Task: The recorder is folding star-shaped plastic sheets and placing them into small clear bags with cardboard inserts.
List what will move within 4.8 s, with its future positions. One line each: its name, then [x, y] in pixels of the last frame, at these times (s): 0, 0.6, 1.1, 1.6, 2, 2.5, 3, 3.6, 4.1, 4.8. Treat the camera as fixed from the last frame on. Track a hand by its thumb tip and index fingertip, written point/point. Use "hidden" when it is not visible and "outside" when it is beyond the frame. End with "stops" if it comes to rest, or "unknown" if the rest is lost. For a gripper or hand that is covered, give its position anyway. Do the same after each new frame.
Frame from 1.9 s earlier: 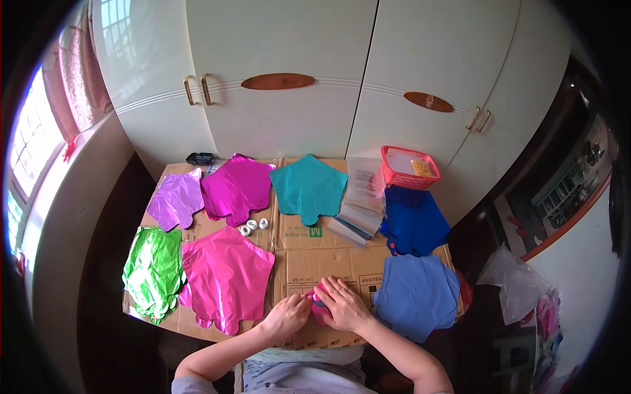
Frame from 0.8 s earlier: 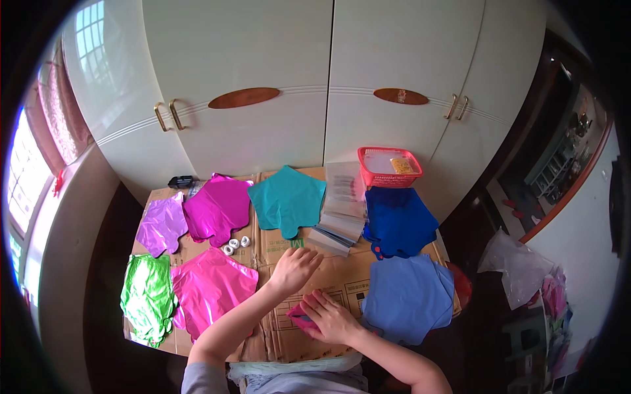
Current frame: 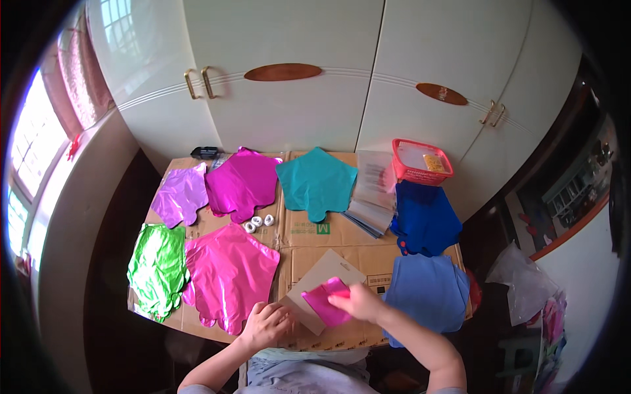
small white ribbon roll: [269, 221] [269, 221] [269, 221] [269, 221] [269, 221] [269, 221] [269, 221] [307, 241] [326, 270] hidden
left hand: [284, 326]/[293, 316] [308, 337]/[307, 312] [315, 341]/[321, 316] [316, 344]/[322, 315] [322, 348]/[324, 318] stops
right hand: [329, 299]/[323, 288] [316, 300]/[319, 294] [323, 290]/[317, 275] [332, 271]/[324, 261] [320, 285]/[311, 272] [302, 289]/[292, 268] [305, 250]/[299, 239] [313, 246]/[310, 244] [333, 287]/[336, 274] [322, 288]/[323, 291]

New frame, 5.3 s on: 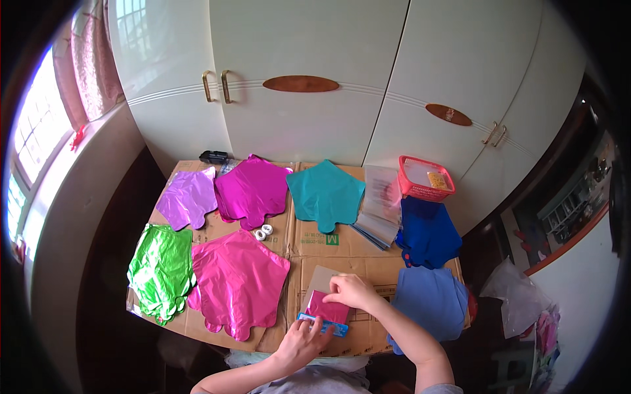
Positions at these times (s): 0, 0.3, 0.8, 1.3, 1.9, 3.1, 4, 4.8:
folded pink foil star: [327, 307] [323, 310] [325, 309] [328, 306] [319, 297] [332, 306] [326, 296] [345, 282]
cardboard insert with blue edge: [328, 300] [329, 304] [330, 304] [330, 298] [324, 287] [334, 299] [336, 290] [349, 276]
small clear plastic bag: hidden hidden hidden [378, 221] [383, 256] [357, 267] [345, 277] [352, 262]
left hand: [319, 341]/[332, 325] [321, 339]/[333, 325] [319, 343]/[327, 321] [320, 337]/[328, 320] [314, 322]/[322, 308] [320, 332]/[333, 321] [320, 321]/[333, 311] [330, 311]/[347, 297]
right hand: [328, 299]/[331, 286] [304, 288]/[301, 270] [310, 282]/[308, 267] [387, 229]/[388, 221] [370, 282]/[375, 274] [349, 285]/[348, 283] [328, 282]/[328, 282] [367, 295]/[355, 287]

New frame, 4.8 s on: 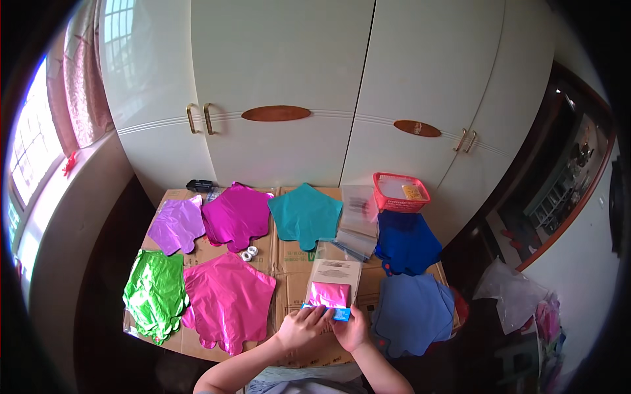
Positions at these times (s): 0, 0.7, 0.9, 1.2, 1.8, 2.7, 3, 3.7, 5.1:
folded pink foil star: [329, 295] [328, 292] [323, 295] [320, 295] [316, 288] [319, 295] [302, 315] [294, 331] [295, 328]
cardboard insert with blue edge: [332, 289] [330, 281] [325, 284] [323, 284] [315, 277] [321, 284] [310, 306] [304, 326] [305, 323]
small clear plastic bag: [334, 275] [330, 272] [325, 275] [322, 278] [315, 276] [321, 283] [310, 306] [306, 325] [305, 323]
left hand: [317, 322]/[332, 308] [304, 308]/[304, 303] [300, 309]/[304, 308] [296, 308]/[300, 309] [292, 308]/[294, 316] [306, 320]/[302, 313] [284, 326]/[286, 322] [274, 337]/[278, 333] [273, 334]/[277, 329]
right hand: [352, 305]/[339, 298] [344, 314]/[339, 303] [343, 316]/[337, 310] [339, 314]/[336, 313] [334, 308]/[331, 307] [327, 318]/[329, 320] [353, 308]/[345, 294] [343, 315]/[341, 314] [343, 310]/[337, 308]

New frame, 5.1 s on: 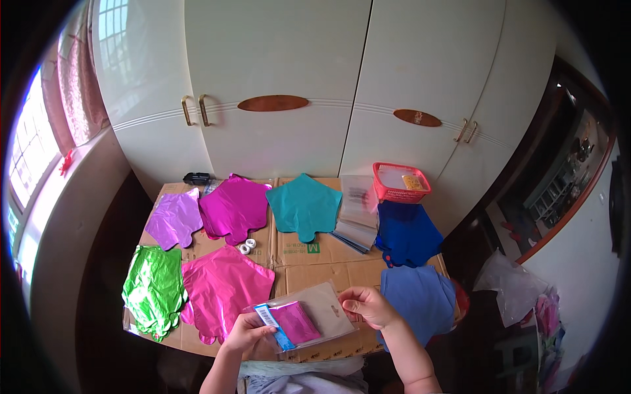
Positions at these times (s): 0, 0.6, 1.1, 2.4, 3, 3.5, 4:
folded pink foil star: [295, 322] [304, 318] [307, 316] [314, 301] [315, 295] stops
cardboard insert with blue edge: [305, 317] [311, 312] [314, 310] [322, 297] [313, 290] stops
small clear plastic bag: [305, 317] [311, 312] [314, 310] [322, 297] [313, 290] stops
left hand: [273, 328]/[276, 323] [283, 331]/[285, 325] [287, 330]/[287, 324] [322, 344]/[321, 321] [309, 322]/[309, 314] [307, 324]/[310, 313] [298, 332]/[299, 315]
right hand: [343, 304]/[338, 302] [347, 294]/[347, 285] [341, 293]/[340, 288] [309, 289]/[304, 285] [369, 244]/[369, 242] [370, 244]/[370, 243] [328, 319]/[329, 315]

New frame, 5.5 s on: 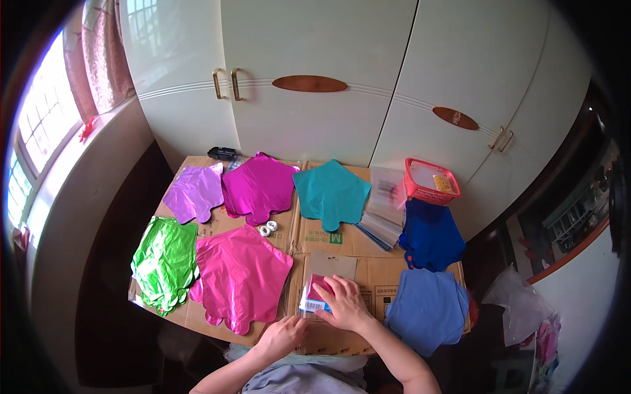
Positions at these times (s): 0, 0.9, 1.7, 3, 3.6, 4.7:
folded pink foil star: [318, 290] [317, 290] [320, 289] [318, 311] [327, 311] [322, 306]
cardboard insert with blue edge: [328, 282] [328, 282] [327, 283] [324, 304] [327, 305] [322, 297]
small clear plastic bag: [328, 282] [328, 282] [327, 283] [324, 303] [327, 305] [322, 297]
left hand: [304, 331]/[302, 325] [301, 310]/[308, 298] [340, 330]/[338, 325] [293, 347]/[300, 345] [304, 333]/[296, 332] [287, 324]/[292, 325]

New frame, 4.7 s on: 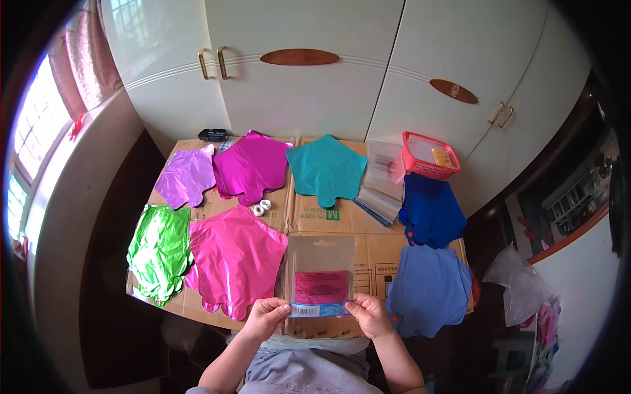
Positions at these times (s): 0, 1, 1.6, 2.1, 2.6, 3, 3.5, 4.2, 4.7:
pink foil star sheet: [237, 259] [237, 259] [237, 259] [237, 256] [236, 257] [238, 252] [271, 227] [338, 243] [336, 262]
left hand: [286, 307]/[291, 308] [268, 303]/[269, 293] [205, 342]/[206, 342] [203, 354]/[201, 352] [171, 344]/[171, 345] [228, 301]/[227, 296] [236, 289]/[219, 251] [264, 270]/[262, 250] [317, 295]/[330, 277]
right hand: [346, 303]/[339, 302] [465, 300]/[461, 299] [406, 261]/[402, 255] [220, 301]/[217, 289] [218, 294]/[224, 291] [224, 277]/[223, 275] [296, 213]/[280, 210] [316, 293]/[319, 284] [387, 308]/[398, 294]

